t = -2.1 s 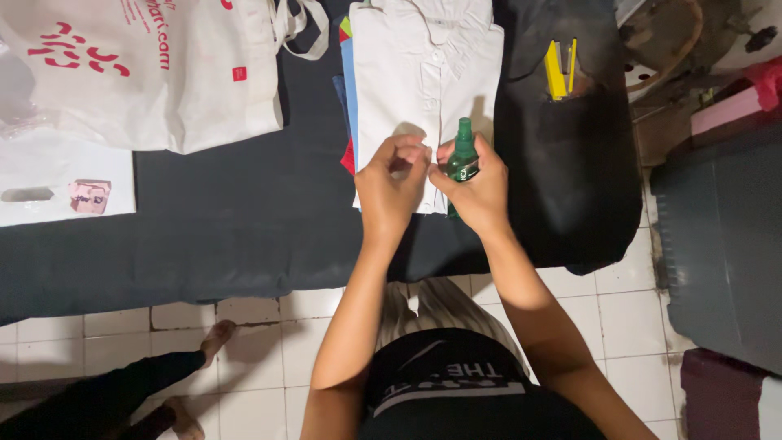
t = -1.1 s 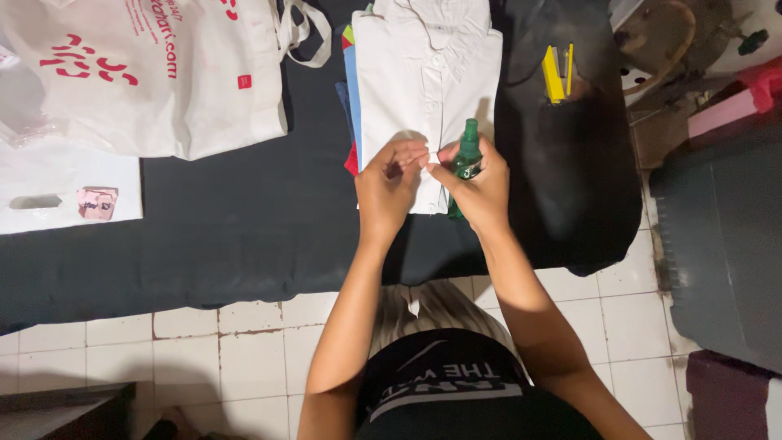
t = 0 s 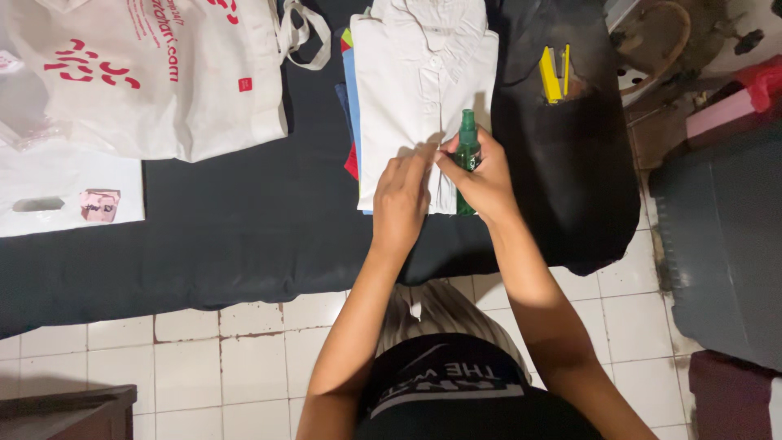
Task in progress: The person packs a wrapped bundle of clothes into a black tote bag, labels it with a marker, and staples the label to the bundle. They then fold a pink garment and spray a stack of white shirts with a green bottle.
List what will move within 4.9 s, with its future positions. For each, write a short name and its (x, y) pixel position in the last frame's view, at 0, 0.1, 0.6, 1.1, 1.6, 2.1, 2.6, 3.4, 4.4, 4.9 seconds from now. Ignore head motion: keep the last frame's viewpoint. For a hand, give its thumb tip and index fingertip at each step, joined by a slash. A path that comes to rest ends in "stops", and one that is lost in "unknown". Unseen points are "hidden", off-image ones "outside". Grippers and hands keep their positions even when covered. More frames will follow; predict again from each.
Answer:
green spray bottle: (467, 156) (466, 159) (505, 149) (491, 152) (526, 132) (528, 198) (481, 143) (500, 65) (484, 216) (513, 211)
folded white shirt with pocket badge: (424, 100) (424, 100) (424, 100) (424, 100) (424, 100) (424, 100) (424, 100) (424, 100) (424, 100) (434, 118)
left hand: (419, 175)/(431, 142) (418, 171)/(425, 142) (363, 148)/(351, 150) (410, 164)/(401, 121) (472, 160)/(451, 112) (485, 145)/(457, 91) (367, 171)/(357, 138) (383, 176)/(378, 150) (362, 185)/(365, 184) (370, 160)/(367, 169)
right hand: (436, 156)/(451, 152) (434, 158)/(449, 152) (473, 145)/(497, 142) (467, 143)/(484, 119) (493, 118)/(521, 88) (554, 158)/(524, 125) (470, 150)/(480, 95) (488, 73)/(505, 19) (468, 210)/(478, 181) (484, 209)/(491, 186)

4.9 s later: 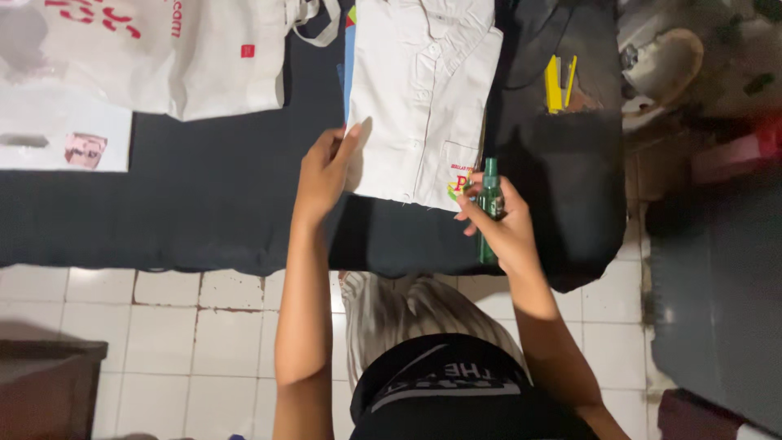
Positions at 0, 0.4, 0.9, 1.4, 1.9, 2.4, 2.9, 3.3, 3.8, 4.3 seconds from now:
green spray bottle: (490, 208) (490, 202) (483, 185) (483, 151) (376, 84) (367, 183) (373, 198) (367, 201) (347, 170) (365, 182)
folded white shirt with pocket badge: (419, 95) (428, 98) (416, 82) (354, 125) (240, 17) (276, 112) (281, 127) (273, 128) (258, 102) (264, 114)
left hand: (357, 134)/(354, 144) (381, 132)/(374, 124) (376, 113)/(373, 100) (272, 124)/(287, 96) (184, 74)/(173, 35) (260, 182)/(222, 143) (315, 216)/(290, 153) (315, 199)/(316, 169) (237, 166)/(253, 146) (263, 176)/(271, 143)
right hand: (462, 201)/(472, 180) (462, 193)/(475, 180) (466, 168)/(470, 156) (455, 167)/(462, 118) (344, 98)/(358, 38) (348, 182)/(363, 169) (343, 192)/(367, 177) (340, 193)/(373, 146) (326, 160)/(353, 125) (343, 172)/(379, 131)

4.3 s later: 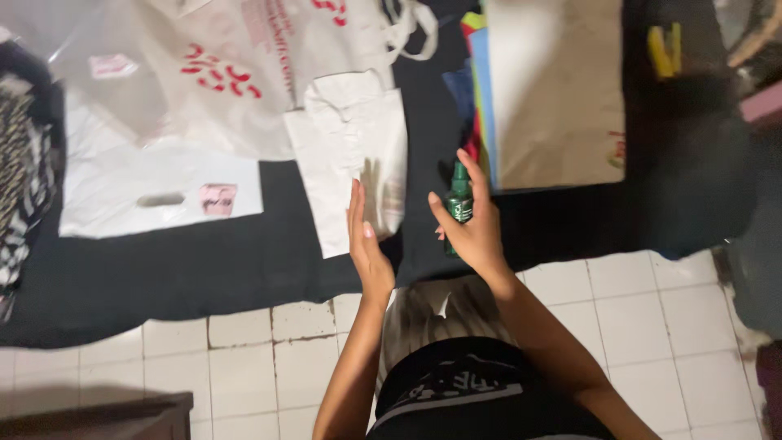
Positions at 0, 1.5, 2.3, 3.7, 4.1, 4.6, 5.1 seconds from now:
green spray bottle: (459, 204) (562, 113) (586, 146) (586, 142) (591, 159) (601, 175) (602, 151)
folded white shirt with pocket badge: (351, 159) (370, 162) stops
folded white shirt with pocket badge: (556, 83) (556, 83) (556, 83) (578, 73) (540, 81) (542, 104) (512, 155)
left hand: (365, 219)/(361, 184) (444, 160)/(432, 134) (559, 210)/(506, 145) (513, 160)/(502, 121) (552, 181)/(542, 145) (451, 197)/(477, 197) (430, 193)/(414, 156)
right hand: (435, 198)/(465, 152) (543, 115)/(553, 72) (561, 146)/(580, 103) (560, 135)/(596, 93) (570, 147)/(582, 111) (572, 175)/(576, 142) (581, 157)/(560, 116)

